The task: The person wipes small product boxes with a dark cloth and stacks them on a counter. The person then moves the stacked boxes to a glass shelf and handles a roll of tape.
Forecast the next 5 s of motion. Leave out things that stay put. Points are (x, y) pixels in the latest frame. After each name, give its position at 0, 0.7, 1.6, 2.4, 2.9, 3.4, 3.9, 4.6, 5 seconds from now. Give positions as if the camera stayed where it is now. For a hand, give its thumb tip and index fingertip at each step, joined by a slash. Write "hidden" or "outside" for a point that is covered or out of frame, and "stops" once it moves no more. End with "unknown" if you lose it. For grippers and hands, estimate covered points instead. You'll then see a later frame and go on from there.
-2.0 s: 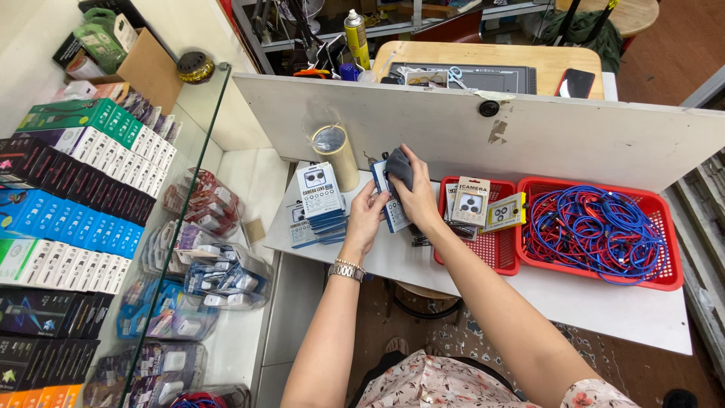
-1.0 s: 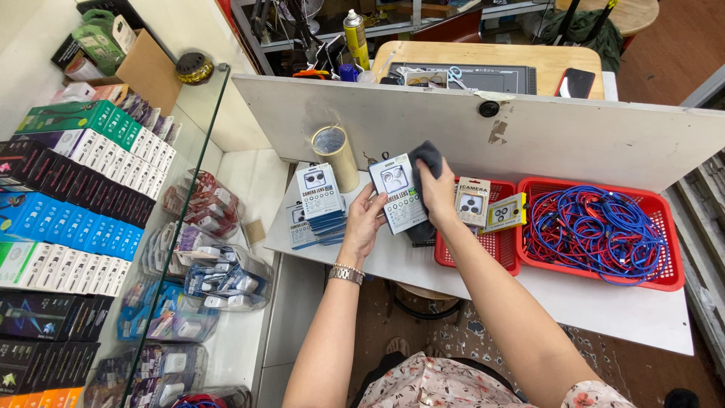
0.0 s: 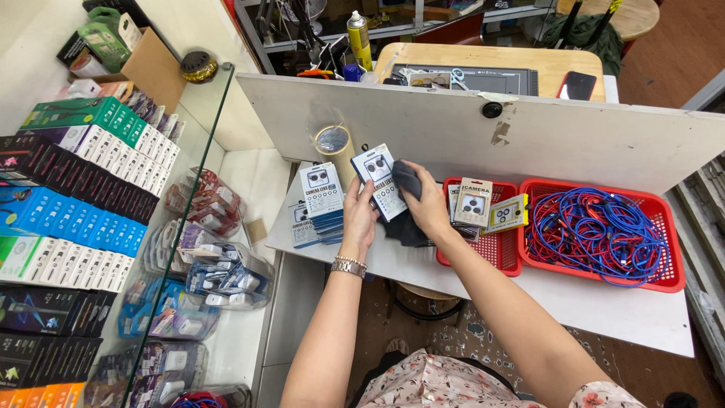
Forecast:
dark gray cloth: (406, 195) (391, 197) (394, 249) stops
blue and white camera lens boxes: (381, 181) (366, 174) (342, 183) (317, 188) (309, 205) (319, 213) (324, 215) (332, 213) (319, 227)
left hand: (369, 182)/(372, 169) (353, 176)/(384, 170) (297, 190)/(299, 187) (308, 191)/(316, 196) (291, 223)/(304, 213) (292, 241)/(301, 228) (299, 239)/(306, 226) (308, 242)/(312, 226) (309, 240)/(313, 225)
right hand: (404, 187)/(407, 160) (387, 213)/(387, 196) (356, 185)/(357, 174) (329, 195)/(334, 194) (329, 203)/(324, 192) (361, 201)/(346, 196) (360, 209)/(355, 198) (372, 198)/(369, 187) (387, 192)/(388, 181)

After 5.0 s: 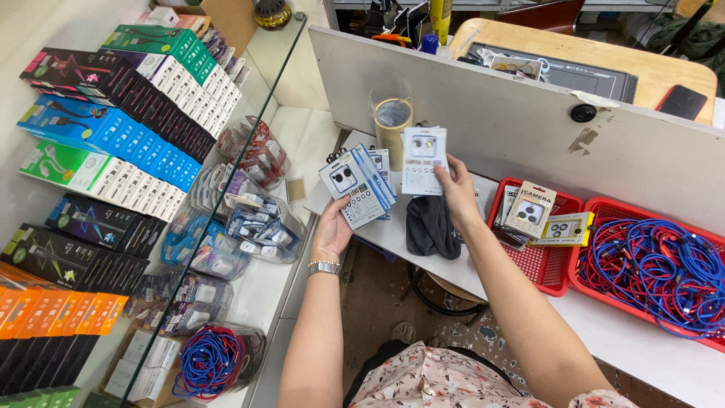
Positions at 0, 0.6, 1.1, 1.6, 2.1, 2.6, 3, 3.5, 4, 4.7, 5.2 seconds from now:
dark gray cloth: (432, 227) (432, 227) (432, 227) (432, 227) (432, 227) (432, 227) (432, 227) (432, 227) (434, 216) (427, 230) (472, 192)
blue and white camera lens boxes: (358, 188) (345, 180) (369, 170) (374, 168) (372, 167) (371, 162) (380, 157) stops
blue-edged camera lens box: hidden hidden hidden (341, 180) (341, 180) (341, 180) (341, 180) (346, 187) (321, 174) (424, 155) (457, 174)
left hand: (346, 199)/(352, 185) (336, 184)/(336, 175) (357, 161)/(367, 164) (352, 153)/(372, 162) (345, 151)/(368, 158) (346, 144)/(362, 152) (325, 166)/(332, 170) (348, 207)/(342, 213) (326, 203)/(325, 200) (408, 185)/(401, 165) (444, 202)/(447, 188)
right hand: (435, 167)/(438, 156) (397, 171)/(407, 159) (402, 157)/(404, 171) (393, 158)/(384, 171) (390, 158)/(386, 166) (388, 151)/(390, 154) (417, 161)/(414, 171) (410, 183)/(398, 193) (416, 241)/(409, 209) (428, 257)/(422, 238) (444, 187)/(450, 166)

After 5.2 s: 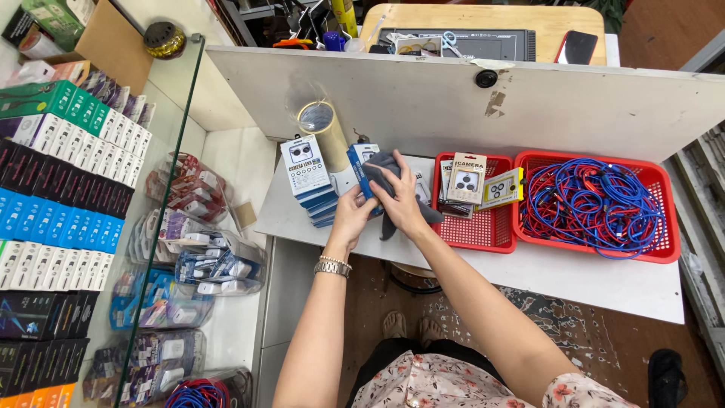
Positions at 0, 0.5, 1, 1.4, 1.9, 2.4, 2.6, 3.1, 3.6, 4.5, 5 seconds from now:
dark gray cloth: (391, 187) (392, 162) (466, 184) (469, 225) (466, 212) (468, 211) (451, 206) (443, 208) (439, 174) (416, 162) (404, 174)
blue-edged camera lens box: (364, 176) (373, 168) (381, 191) (387, 194) (383, 185) (383, 185) (383, 185) hidden hidden hidden hidden
bunch of white and black camera boxes: (421, 187) (421, 187) (421, 187) (421, 187) (420, 191) (410, 178) (409, 173) (401, 171) (401, 175) (377, 188) (377, 199)
left hand: (378, 200)/(378, 185) (387, 196)/(386, 178) (378, 204)/(366, 195) (391, 214)/(367, 198) (433, 208)/(401, 204) (424, 195)/(408, 185) (416, 194)/(414, 184) (384, 175)/(387, 163) (401, 184)/(392, 169) (371, 190)/(365, 180) (367, 201)/(355, 197)
right hand: (371, 186)/(370, 164) (387, 161)/(385, 136) (479, 138)/(475, 138) (453, 205)/(457, 202) (453, 196)/(457, 192) (456, 183)/(467, 181) (430, 183)/(450, 164) (429, 181)/(436, 165) (451, 154)/(453, 137) (408, 169)/(411, 148) (385, 207)/(389, 194)

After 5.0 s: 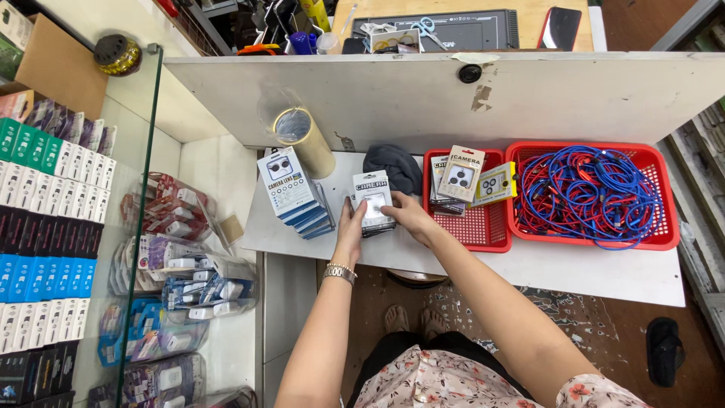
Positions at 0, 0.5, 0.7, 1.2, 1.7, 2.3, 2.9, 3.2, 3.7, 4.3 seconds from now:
bunch of white and black camera boxes: (373, 199) (380, 204) (374, 202) (377, 206) (379, 214) (360, 196) (373, 197) stops
beige camera lens box: (461, 173) (461, 173) (461, 173) (461, 173) (461, 173) (461, 173) (478, 173) (500, 172) (514, 184) hidden
few white camera boxes: hidden (452, 183) (452, 183) (452, 183) (452, 183) (452, 183) (452, 183) (465, 177) (464, 181) (446, 163)
left hand: (362, 202)/(350, 196) (370, 210)/(362, 218) (378, 209)/(372, 214) (383, 225)/(358, 199) (381, 232)/(358, 199) (364, 207)/(359, 212) (438, 183)/(430, 170) (459, 189)/(452, 180) (454, 188)/(447, 182) (431, 182)/(430, 172)
right hand: (382, 207)/(385, 192) (388, 210)/(400, 198) (384, 216)/(398, 204) (387, 224)/(398, 182) (390, 229)/(386, 186) (367, 203)/(382, 197) (480, 181)/(503, 166) (501, 188)/(523, 170) (483, 194)/(495, 199) (468, 183)/(469, 179)

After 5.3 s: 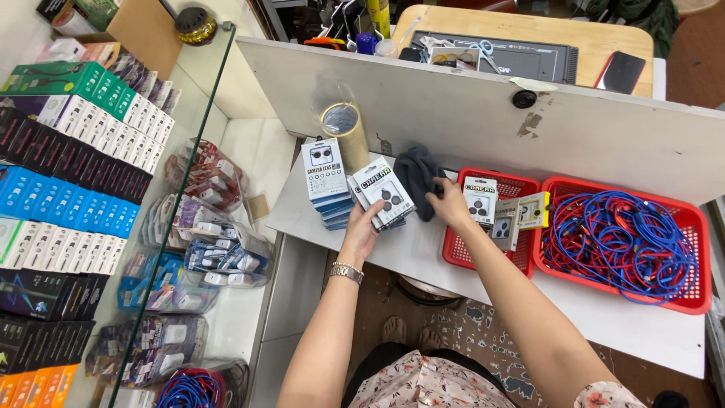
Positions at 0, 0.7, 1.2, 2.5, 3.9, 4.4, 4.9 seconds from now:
dark gray cloth: (419, 179) (419, 182) (428, 217) (408, 224) (425, 257) stops
few white camera boxes: (382, 193) (385, 183) (396, 184) (390, 183) (425, 192) (427, 175) (397, 200)
left hand: (380, 202)/(378, 190) (383, 186)/(383, 179) (390, 191)/(388, 179) (384, 189)/(381, 183) (381, 213)/(374, 206) (379, 213)/(375, 209) (388, 214)/(382, 205)
right hand: (428, 193)/(434, 179) (411, 179)/(413, 154) (425, 183)/(431, 162) (411, 230)/(403, 203) (397, 213)/(409, 207) (435, 191)/(439, 185) (410, 211)/(413, 206)

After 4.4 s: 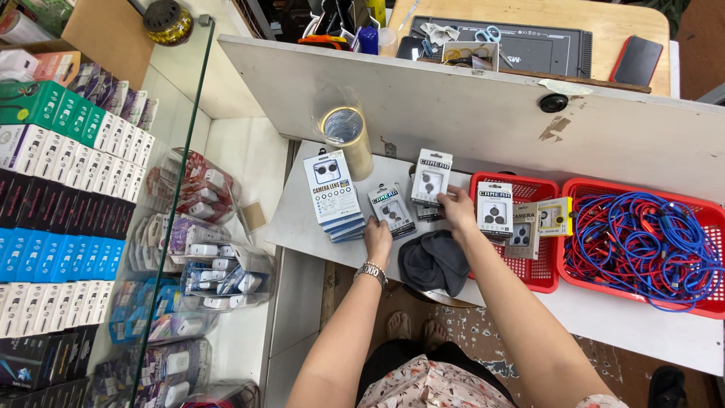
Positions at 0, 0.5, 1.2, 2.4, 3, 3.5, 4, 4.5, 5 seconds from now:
few white camera boxes: (431, 178) (400, 206) (397, 205) hidden hidden hidden hidden hidden hidden
white three-lens camera box: (494, 207) (494, 207) (494, 207) (490, 184) (431, 188) (436, 180) (437, 183) hidden hidden
white camera box with dark lenses: hidden hidden hidden hidden (484, 211) (482, 211) (490, 178) (523, 169) (428, 183)
white two-lens camera box: hidden hidden hidden hidden hidden hidden (465, 175) (452, 165) (384, 200)
left hand: (382, 221)/(376, 216) (393, 223)/(385, 213) (387, 223)/(370, 217) (469, 191)/(470, 180) (421, 193)/(414, 185) (448, 193)/(440, 175) (470, 194)/(471, 184) (438, 181)/(446, 174) (404, 197)/(398, 193)
right hand: (440, 195)/(444, 188) (414, 217)/(416, 210) (411, 217)/(418, 200) (498, 203)/(497, 185) (496, 224)/(506, 221) (491, 225)/(504, 214) (508, 199)/(508, 186) (523, 188)/(515, 170) (444, 195)/(450, 178)

